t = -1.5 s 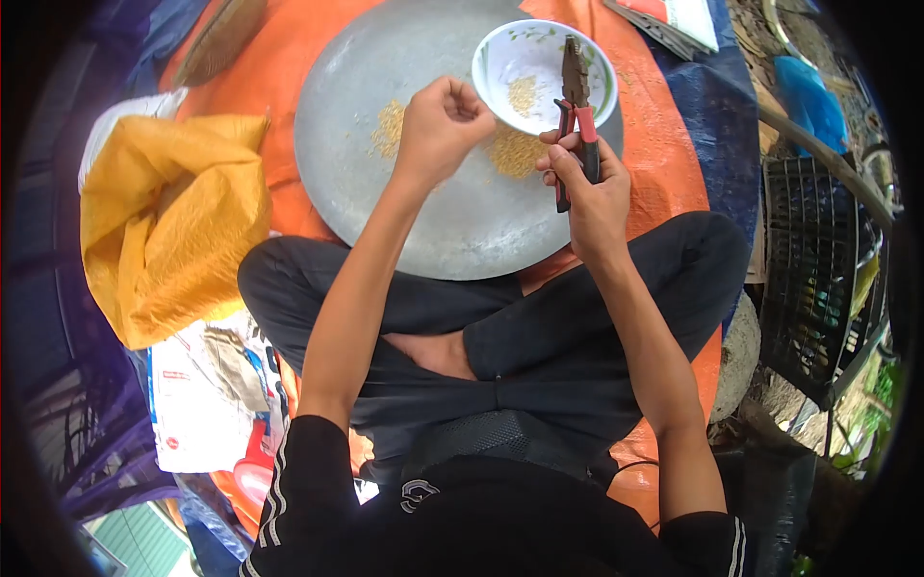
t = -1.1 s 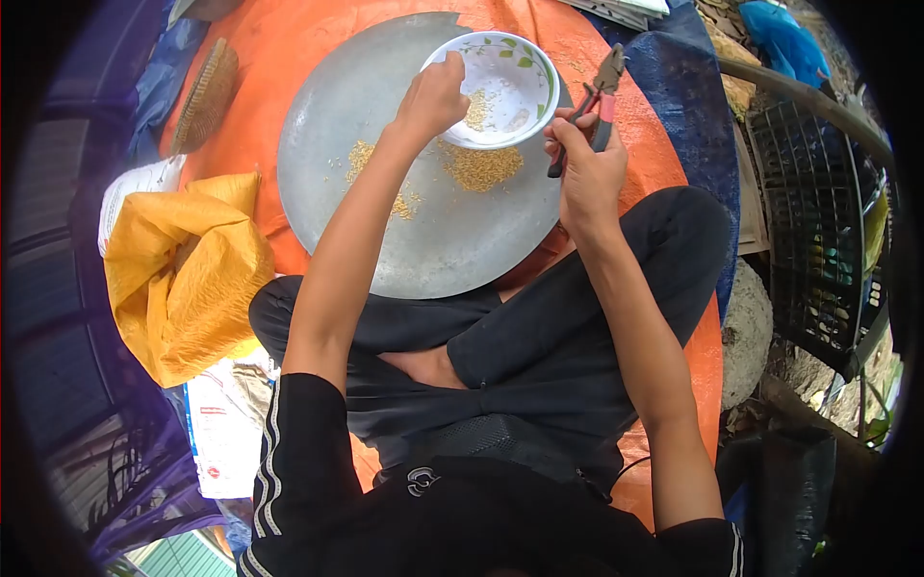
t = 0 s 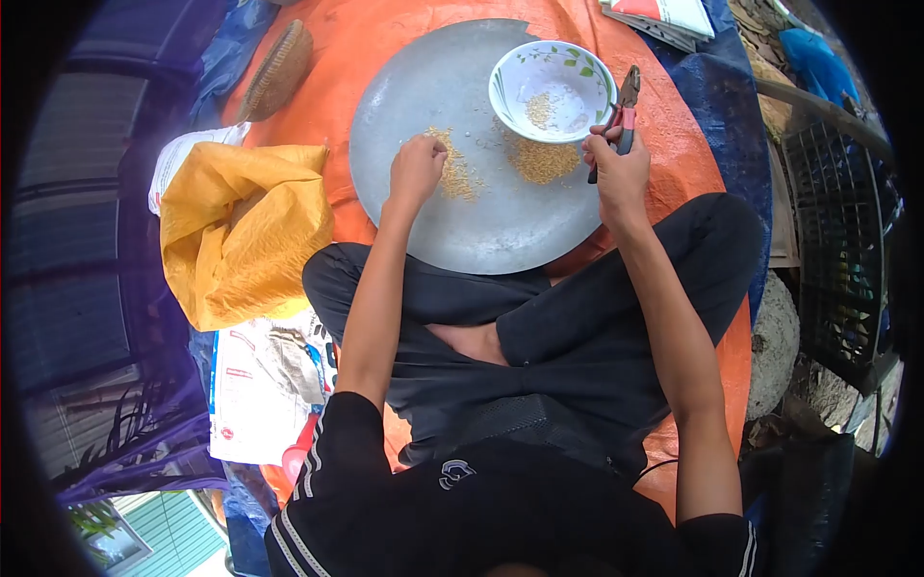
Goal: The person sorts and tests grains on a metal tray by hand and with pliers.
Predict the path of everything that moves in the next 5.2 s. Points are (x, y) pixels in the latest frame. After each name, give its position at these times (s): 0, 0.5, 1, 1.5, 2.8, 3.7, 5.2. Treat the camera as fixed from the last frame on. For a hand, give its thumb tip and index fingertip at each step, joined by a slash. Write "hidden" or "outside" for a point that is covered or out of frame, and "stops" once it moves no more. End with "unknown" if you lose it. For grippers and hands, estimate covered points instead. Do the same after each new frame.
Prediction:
pliers with red and black handles: (625, 111) (604, 111) (588, 113) (532, 138) (485, 173) (486, 173) (502, 162)
left hand: (443, 154)/(440, 152) (457, 156)/(454, 154) (444, 150)/(436, 149) (423, 167)/(417, 162) (433, 153)/(426, 146) (445, 154)/(431, 161) (457, 152)/(430, 169)
right hand: (589, 137)/(598, 133) (575, 141)/(582, 137) (566, 143)/(571, 143) (524, 174)/(535, 176) (495, 204)/(491, 190) (494, 208)/(492, 189) (506, 187)/(513, 207)

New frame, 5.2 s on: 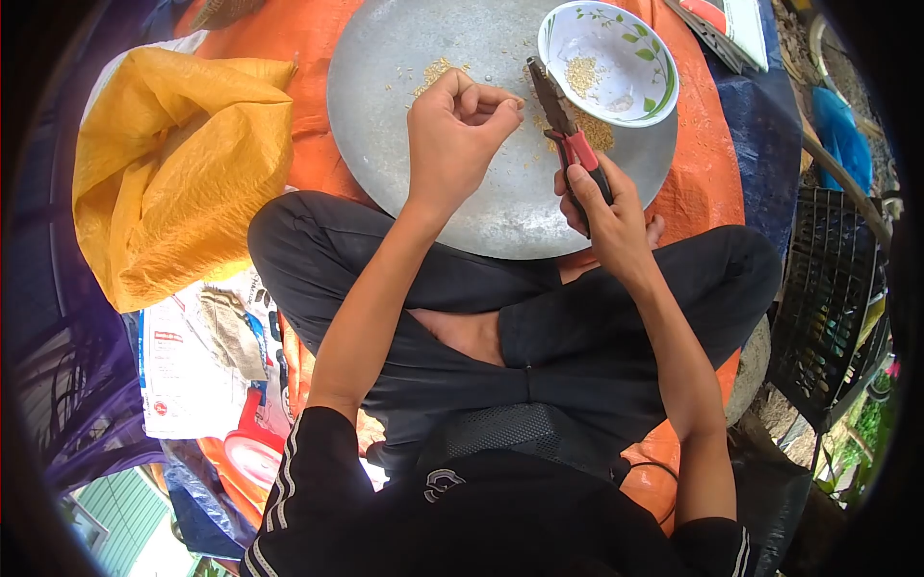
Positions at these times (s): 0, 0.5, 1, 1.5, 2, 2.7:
pliers with red and black handles: (567, 133) (621, 103) (665, 103) (667, 104) (674, 105) (690, 115)
left hand: (513, 102)/(470, 115) (572, 76)/(542, 80) (598, 64)/(584, 57) (582, 61)/(575, 50) (573, 59)/(571, 47) (607, 68)/(598, 57)
right hand: (568, 166)/(565, 191) (616, 136)/(602, 148) (645, 126)/(634, 133) (646, 131)/(637, 136) (652, 133)/(644, 135) (668, 136)/(660, 135)

